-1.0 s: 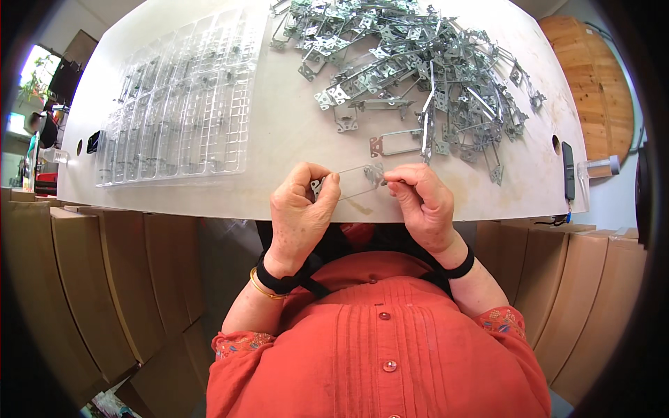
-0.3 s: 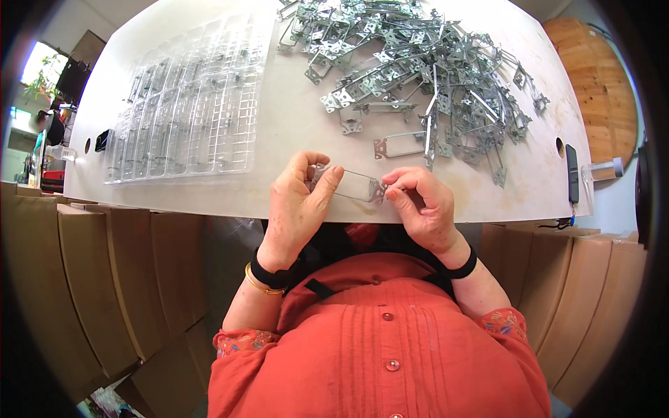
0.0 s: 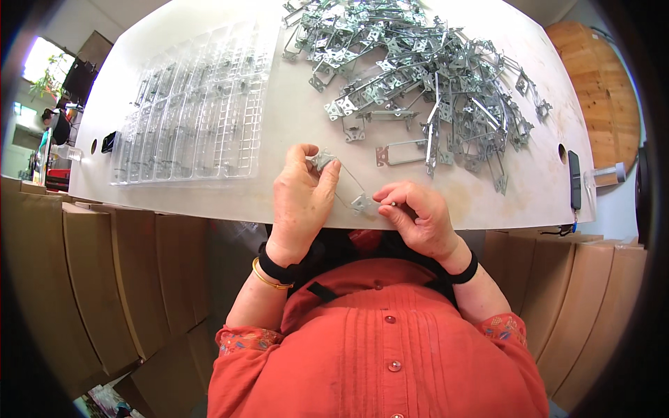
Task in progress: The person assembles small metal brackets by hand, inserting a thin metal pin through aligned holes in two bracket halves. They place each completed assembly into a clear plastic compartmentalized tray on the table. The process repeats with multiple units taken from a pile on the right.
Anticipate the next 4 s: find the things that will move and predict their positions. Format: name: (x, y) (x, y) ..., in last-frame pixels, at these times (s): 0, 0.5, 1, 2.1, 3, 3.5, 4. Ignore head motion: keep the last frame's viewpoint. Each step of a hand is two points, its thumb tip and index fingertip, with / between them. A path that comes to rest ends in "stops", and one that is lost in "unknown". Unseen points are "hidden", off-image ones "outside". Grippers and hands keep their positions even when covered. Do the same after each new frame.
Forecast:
metal wire-loop bracket with end plates: (343, 184) (337, 176) (324, 170) (327, 172) (356, 178) (354, 176) (363, 181)
left hand: (337, 163)/(317, 151) (352, 171)/(310, 150) (355, 194)/(339, 166) (330, 192)/(325, 189) (352, 199)/(347, 169) (355, 199)/(341, 167) (359, 199)/(348, 168)
right hand: (381, 209)/(389, 205) (379, 213)/(390, 208) (386, 202)/(391, 198) (389, 195)/(384, 186) (403, 189)/(401, 182) stops

